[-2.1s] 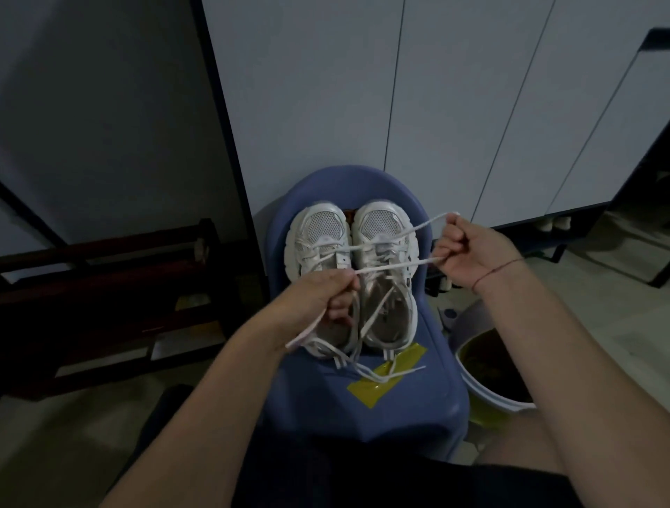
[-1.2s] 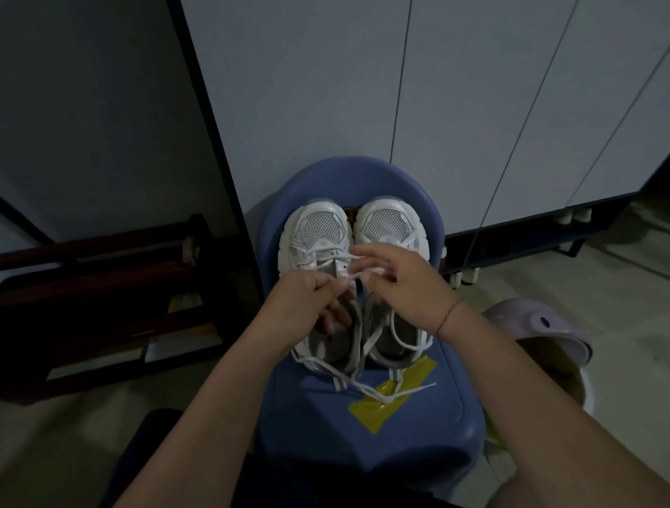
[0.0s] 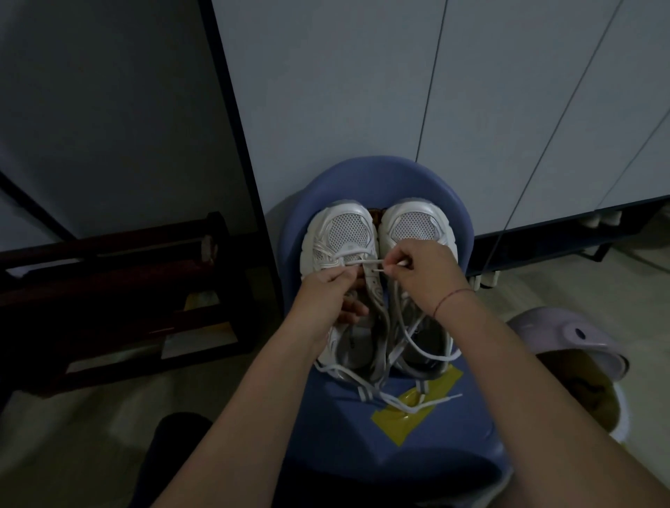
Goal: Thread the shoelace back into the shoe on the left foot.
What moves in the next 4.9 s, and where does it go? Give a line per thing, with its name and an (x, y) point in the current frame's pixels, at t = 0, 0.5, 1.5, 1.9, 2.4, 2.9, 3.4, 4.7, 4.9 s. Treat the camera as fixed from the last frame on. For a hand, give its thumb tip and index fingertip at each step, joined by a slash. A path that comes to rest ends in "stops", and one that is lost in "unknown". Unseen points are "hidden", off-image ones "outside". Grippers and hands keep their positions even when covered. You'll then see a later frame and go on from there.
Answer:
white shoelace: (373, 264) (376, 264) (365, 264) (369, 261) (369, 266) (369, 269) (374, 264) (377, 277) (376, 302)
left hand: (355, 268)/(368, 270) (353, 269)/(369, 270) (353, 276)/(373, 276) (366, 277)/(377, 284) (362, 299)/(369, 307) (353, 308)/(356, 320) (375, 283)/(381, 293) (382, 314)/(378, 322) (380, 373)/(374, 378)
right hand: (387, 263)/(384, 266) (384, 264)/(383, 268) (361, 277)/(368, 264) (378, 276)/(379, 262) (386, 271)/(393, 286) (385, 272)/(387, 286) (379, 271)/(381, 279) (383, 272)/(386, 284) (387, 271)/(391, 286)

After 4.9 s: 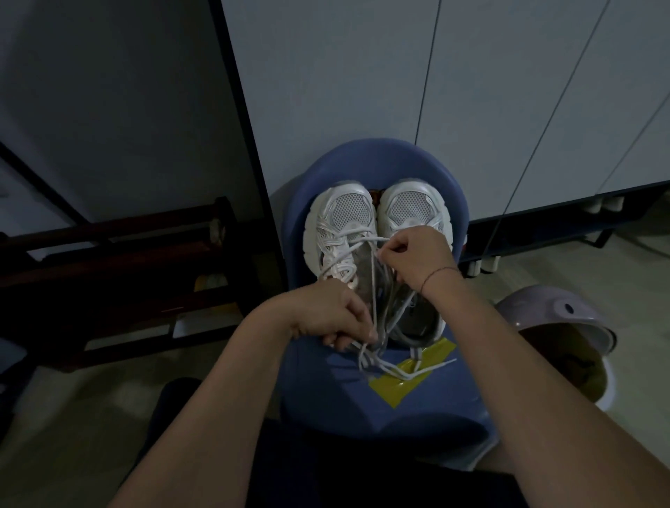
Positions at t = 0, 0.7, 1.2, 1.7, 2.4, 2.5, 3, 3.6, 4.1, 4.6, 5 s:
white shoelace: (373, 274) (372, 247) (365, 282) (371, 294) (342, 286) (343, 279) (344, 258) (340, 225) (352, 222) (349, 228) (343, 230)
left hand: (375, 336)/(369, 340) (370, 259)/(374, 272) (355, 321)/(355, 329) (373, 259)/(378, 266) (333, 262)/(327, 275) (335, 262)/(320, 264) (319, 259)/(319, 260) (295, 226)/(306, 247) (314, 227)/(325, 250) (317, 232)/(330, 254) (294, 231)/(310, 230)
right hand: (383, 247)/(387, 261) (382, 245)/(383, 256) (381, 244)/(382, 253) (378, 247)/(380, 251) (379, 247)/(381, 257) (375, 249)/(379, 257) (376, 249)/(378, 256) (398, 215)/(392, 222) (407, 206)/(402, 222) (380, 213)/(376, 227) (426, 200)/(433, 199)

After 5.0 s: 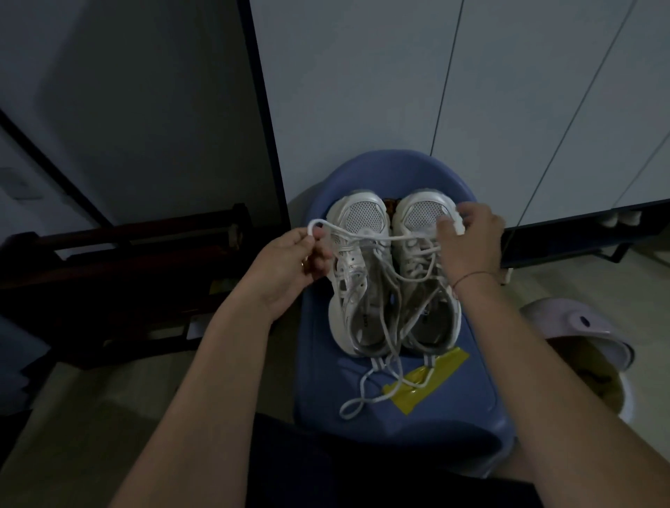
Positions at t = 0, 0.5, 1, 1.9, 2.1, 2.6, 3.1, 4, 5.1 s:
white shoelace: (361, 237) (344, 237) (346, 238) (348, 239) (350, 234) (359, 244) (361, 254) (367, 273) (372, 256)
left hand: (314, 237)/(330, 236) (335, 238)/(339, 235) (345, 255)/(340, 245) (358, 253)/(354, 251) (379, 262)/(351, 256) (346, 260)/(352, 259) (347, 261)/(350, 258) (350, 262)/(355, 263) (351, 261)/(354, 262)
right hand: (442, 210)/(449, 209) (367, 249)/(360, 248) (355, 269)/(351, 277) (362, 269)/(342, 256) (365, 268)/(347, 269) (374, 289)/(368, 288) (364, 274)/(364, 276) (375, 299)/(370, 308) (364, 270)/(360, 279)

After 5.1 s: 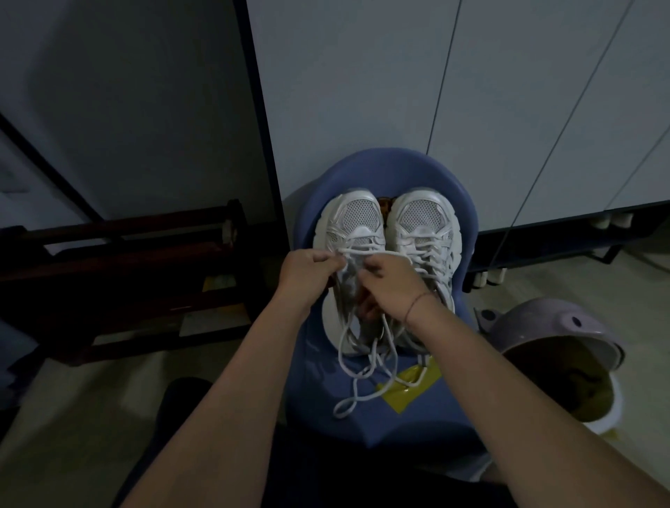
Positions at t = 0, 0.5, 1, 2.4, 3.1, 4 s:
white shoelace: (366, 255) (363, 253) (354, 306) (381, 250) (383, 255) (385, 268)
left hand: (346, 259)/(349, 260) (345, 260)/(348, 260) (346, 260)/(349, 262) (357, 230)/(359, 260) (369, 235)/(373, 260) (382, 259)/(392, 284)
right hand: (358, 268)/(354, 277) (349, 266)/(344, 276) (366, 378)/(369, 391) (397, 244)/(401, 264) (392, 239)/(392, 258) (390, 251)/(381, 258)

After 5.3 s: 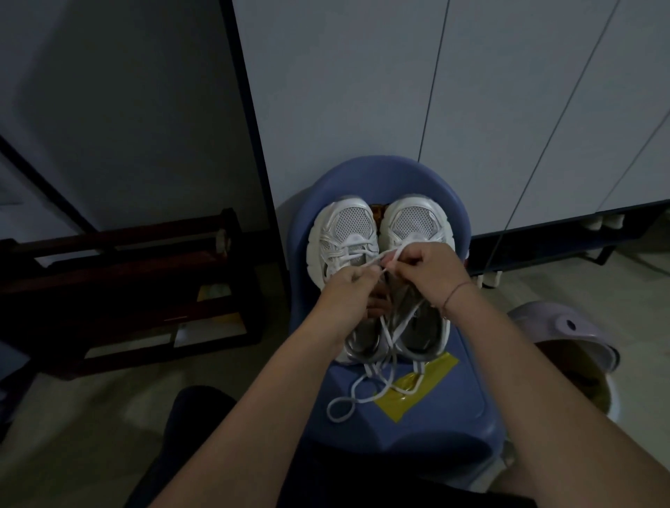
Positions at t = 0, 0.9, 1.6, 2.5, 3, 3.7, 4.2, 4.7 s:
white shoelace: (385, 262) (379, 263) (380, 274) (383, 287) (390, 306) (381, 266) (388, 305) (383, 269)
left hand: (376, 264)/(388, 280) (373, 269)/(387, 264) (380, 272)/(391, 268) (381, 284)/(394, 290) (405, 356)/(407, 380) (374, 274)/(371, 259) (385, 369)/(399, 374) (382, 281)/(393, 289)
right hand: (388, 263)/(392, 271) (378, 260)/(387, 261) (370, 271)/(382, 274) (383, 268)/(381, 262) stops

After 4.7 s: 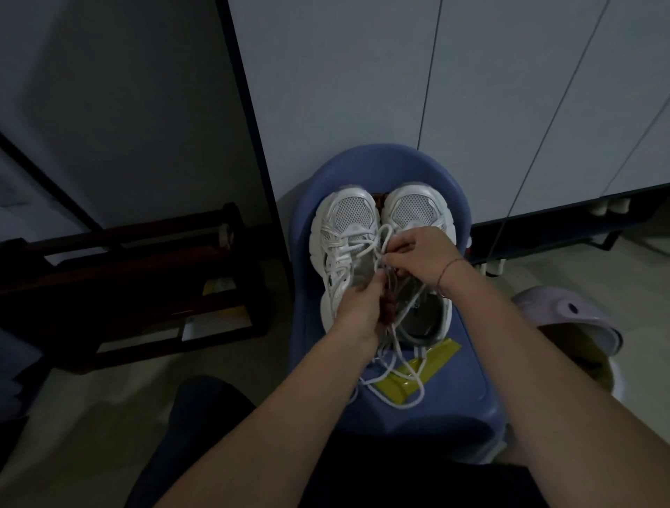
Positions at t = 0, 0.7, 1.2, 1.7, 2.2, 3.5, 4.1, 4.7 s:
white shoelace: (383, 257) (399, 298) (385, 288) (404, 276) (400, 273) (352, 264) (350, 255) (350, 240)
left hand: (382, 269)/(393, 277) (392, 280)/(403, 297) (383, 277)/(390, 294) (384, 292)/(388, 290) (380, 287)/(387, 288) (343, 247)/(352, 272) (338, 242)/(352, 264) (314, 242)/(320, 245)
right hand: (383, 257)/(383, 251) (383, 257)/(382, 250) (381, 256)/(386, 262) (397, 264)/(396, 287) (404, 266)/(403, 290) (346, 255)/(339, 253) (353, 251)/(344, 245) (343, 280)/(340, 288)

